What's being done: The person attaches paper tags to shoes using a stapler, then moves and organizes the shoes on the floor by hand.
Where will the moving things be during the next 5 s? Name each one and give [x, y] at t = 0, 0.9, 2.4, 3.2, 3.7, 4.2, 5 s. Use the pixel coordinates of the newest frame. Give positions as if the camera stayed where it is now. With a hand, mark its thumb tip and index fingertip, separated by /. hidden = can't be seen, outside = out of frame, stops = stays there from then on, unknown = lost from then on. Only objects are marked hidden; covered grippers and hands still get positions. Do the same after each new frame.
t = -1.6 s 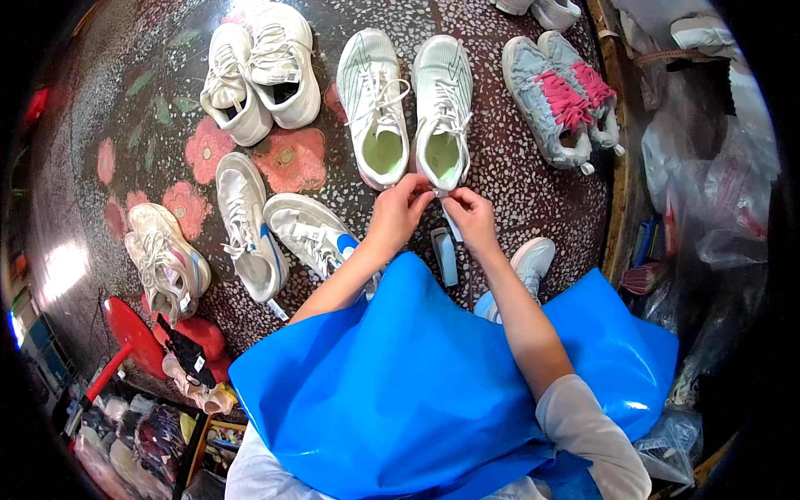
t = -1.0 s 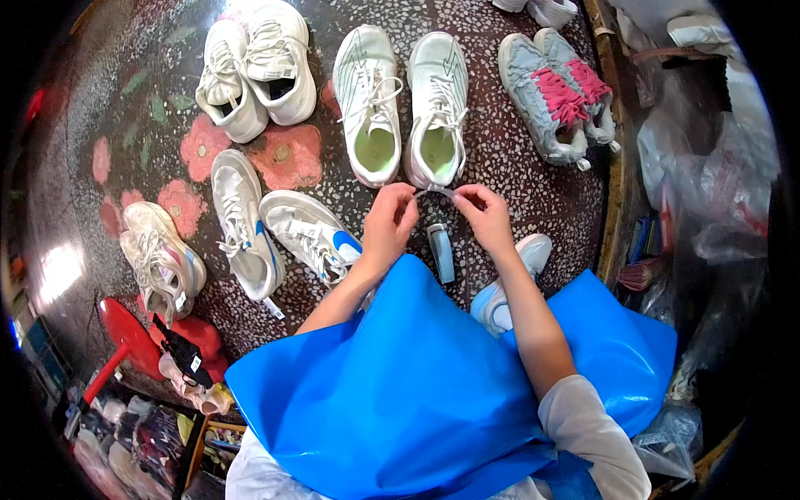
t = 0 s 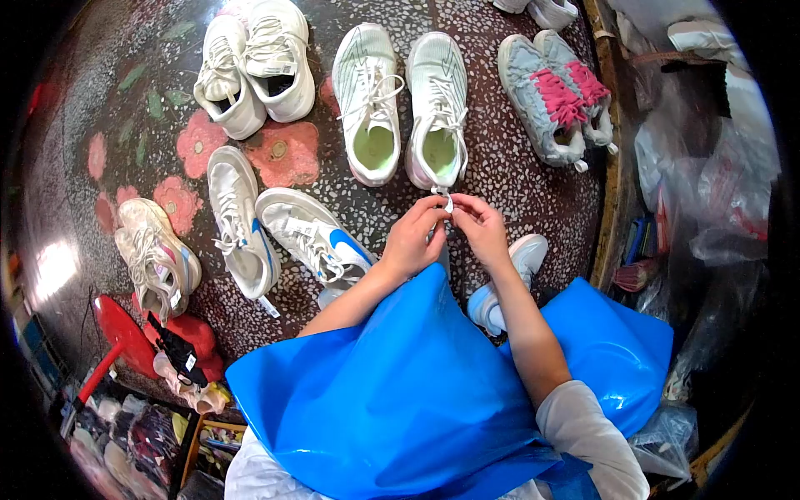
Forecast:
white paper tag: [446, 201] [443, 189] [447, 192] [446, 195] [450, 195] [458, 200] [473, 185]
left hand: [442, 225]/[446, 214] [415, 202]/[418, 193] [425, 203]/[422, 196] [441, 214]/[436, 204] [437, 208]/[438, 199] [444, 221]/[453, 205] [459, 184]/[465, 190]
right hand: [456, 209]/[450, 199] [484, 203]/[478, 192] [469, 203]/[469, 199] [455, 205]/[453, 201] [461, 199]/[456, 195] [459, 205]/[455, 196] [480, 193]/[478, 181]

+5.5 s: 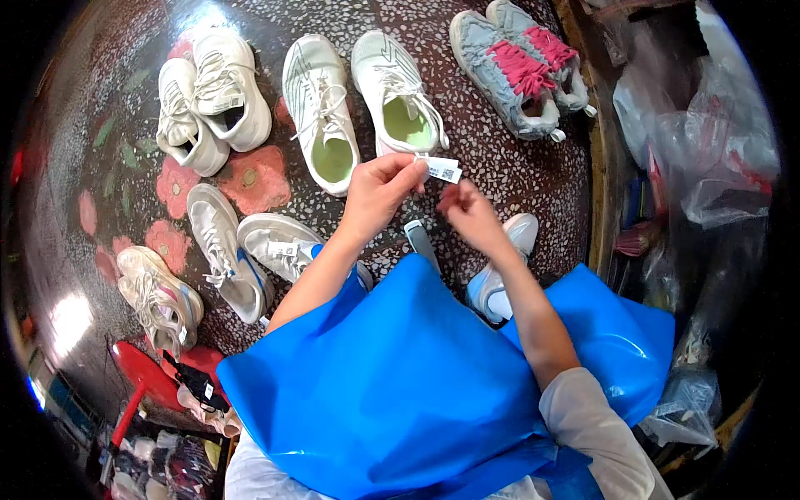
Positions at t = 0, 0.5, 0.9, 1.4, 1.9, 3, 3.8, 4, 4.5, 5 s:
light blue stapler: [421, 245] [456, 223] [472, 192] [463, 205] [453, 210] [451, 208] [448, 204] [446, 206] [446, 203] [442, 195]
white paper tag: [442, 169] [435, 181] [433, 188] [432, 190] [434, 192] [436, 192] [434, 190] [433, 190] [429, 188] [423, 179]
left hand: [422, 166]/[426, 171] [416, 181]/[420, 181] [414, 187]/[420, 189] [415, 190]/[419, 190] [416, 192]/[419, 189] [419, 192]/[423, 193] [419, 195]/[419, 192] [419, 195]/[419, 192] [419, 195]/[420, 191] [428, 196]/[433, 178]
right hand: [441, 208]/[444, 191] [443, 218]/[450, 198] [468, 221]/[467, 174] [465, 234]/[459, 187] [454, 237]/[455, 192] [450, 229]/[452, 186] [450, 227]/[452, 185] [447, 229]/[452, 189] [447, 225]/[451, 184] [443, 216]/[450, 180]

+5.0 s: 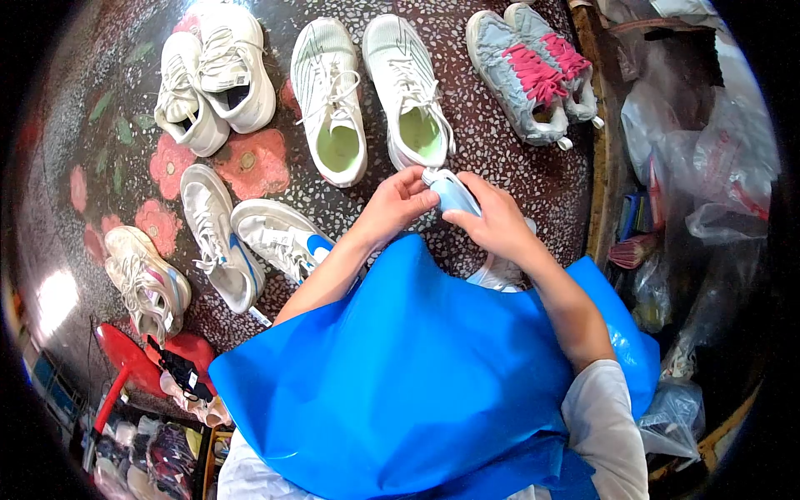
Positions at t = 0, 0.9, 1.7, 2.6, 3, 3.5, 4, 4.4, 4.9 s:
light blue stapler: [451, 194] [449, 255] [458, 256] stops
white sneaker with green insole (right shoe): [406, 92] [393, 69] [296, 33] [276, 56] stops
white sneaker with green insole (left shoe): [329, 101] [322, 103] [227, 74] [207, 95] stops
gray-blue sneaker with pink laces (left shoe): [518, 77] [518, 77] [517, 77] [427, 96] [339, 141] stops
gray-blue sneaker with pink laces (right shoe): [558, 61] [558, 61] [557, 60] [490, 80] [419, 114] [422, 119] stops
white paper tag: [431, 176] [391, 147] [261, 91] hidden hidden hidden hidden hidden hidden
white paper tag: [259, 316] [259, 316] [259, 316] [259, 316] [255, 309] [175, 237] [438, 217] [443, 240] [410, 248]
chunky white sneaker with dark lining: [236, 67] [236, 67] [198, 30] [181, 60] stops
chunky white sneaker with dark lining: [188, 96] [188, 96] [150, 101] stops
left hand: [436, 193]/[441, 176] [369, 169]/[384, 140] [254, 89]/[250, 99] [253, 334]/[247, 332] [263, 312]/[260, 318] [196, 265]/[189, 263] [429, 267]/[424, 261] [380, 249]/[368, 244] [371, 231]/[377, 231]
right hand: [450, 215]/[459, 179] [445, 265]/[450, 248] [559, 107]/[579, 107] [463, 115]/[471, 117] [381, 175]/[407, 155] [390, 223]/[390, 214] [437, 201]/[429, 195] [434, 227]/[441, 225] [408, 235]/[408, 231]

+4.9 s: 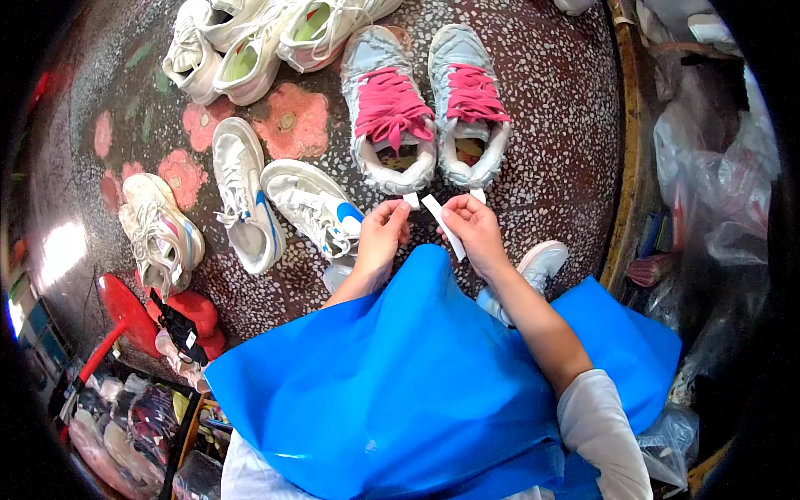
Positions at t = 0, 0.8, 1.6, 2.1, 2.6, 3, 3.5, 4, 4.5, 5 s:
white paper tag: [444, 226] [424, 203] [421, 200] [425, 203] [427, 198] [421, 198] [442, 203] [427, 206] [421, 204] [429, 199]
left hand: [406, 204]/[411, 206] [400, 202]/[405, 203] [398, 205]/[395, 199] [408, 224]/[415, 207] [409, 215]/[401, 203] [427, 222]/[415, 185] [399, 211]/[399, 206] [407, 211]/[407, 207] [397, 203]/[405, 207] [402, 203]/[404, 202]
right hand: [444, 212]/[443, 209] [429, 199]/[424, 196] [430, 200]/[434, 187] [438, 198]/[436, 191] [453, 193]/[455, 184] [431, 218]/[431, 191] [449, 204]/[444, 214] [433, 203]/[429, 209] [425, 201]/[422, 209] [421, 197]/[424, 194]

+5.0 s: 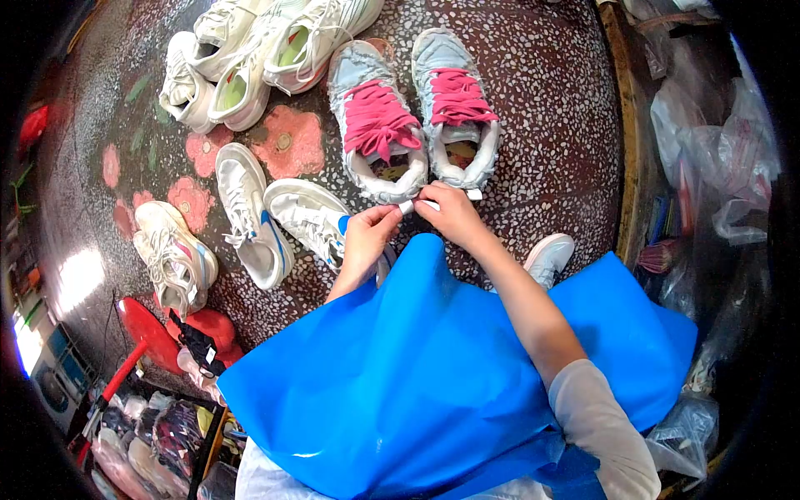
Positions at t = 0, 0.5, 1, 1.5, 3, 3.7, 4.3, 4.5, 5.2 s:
light blue stapler: [491, 249] [491, 249] [491, 249] [491, 249] [472, 241] [447, 221] [438, 219] [432, 219] [428, 214]
left hand: [398, 212]/[401, 210] [382, 213]/[384, 215] [408, 219]/[408, 213] [408, 220]/[412, 211] [408, 211]/[410, 216] stops
right hand: [416, 204]/[420, 201] [422, 208]/[422, 204] [421, 210]/[414, 205] [426, 213]/[415, 205] [473, 260]/[483, 242] [453, 232]/[441, 210] [445, 243]/[441, 208] [443, 244]/[437, 207] [446, 235]/[438, 205]

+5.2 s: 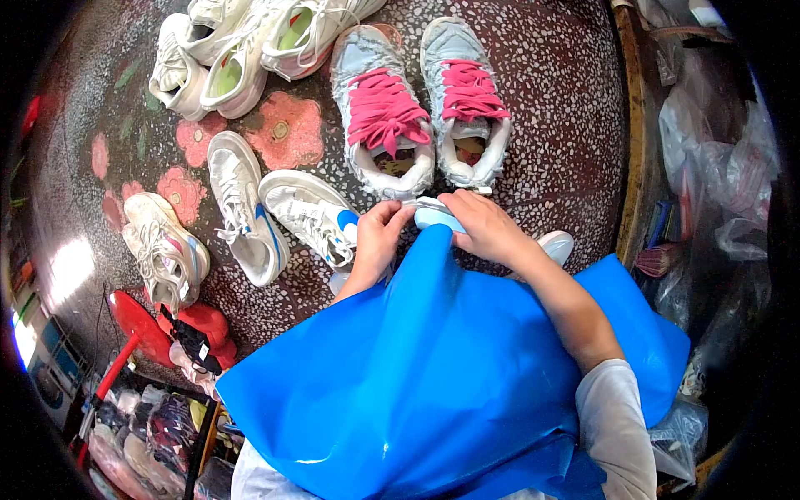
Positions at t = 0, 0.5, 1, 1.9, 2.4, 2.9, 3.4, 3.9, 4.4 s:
light blue stapler: [438, 215] [441, 218] [433, 222] [548, 229] hidden hidden hidden hidden hidden
gray-blue sneaker with pink laces (left shoe): [381, 112] [381, 112] [381, 112] [381, 112] [340, 144] [243, 147] [252, 108] [204, 103] hidden
gray-blue sneaker with pink laces (right shoe): [465, 102] [465, 102] [465, 102] [465, 102] [416, 125] [298, 174] [328, 120] [273, 102] hidden
white paper tag: [422, 203] [417, 210] [417, 210] [411, 213] [374, 204] [229, 232] stops
white sneaker with blue swoosh: [248, 207] [248, 207] [248, 207] [248, 207] [195, 198] [154, 183] [162, 197] stops
white sneaker with blue swoosh: [312, 221] [312, 221] [312, 221] [322, 214] [253, 197] [192, 172] [200, 187] stops
left hand: [411, 209]/[409, 212] [419, 224]/[422, 206] [425, 227]/[425, 209] [350, 260]/[309, 248] [232, 244]/[219, 228] [194, 229]/[173, 223] [343, 207]/[307, 156] [339, 196]/[306, 155] [338, 348]/[300, 322]
right hand: [452, 234]/[445, 203] [443, 234]/[439, 203] [440, 237]/[440, 203] [459, 212]/[432, 181] [411, 200]/[387, 181] [291, 251]/[267, 224] outside outside unknown

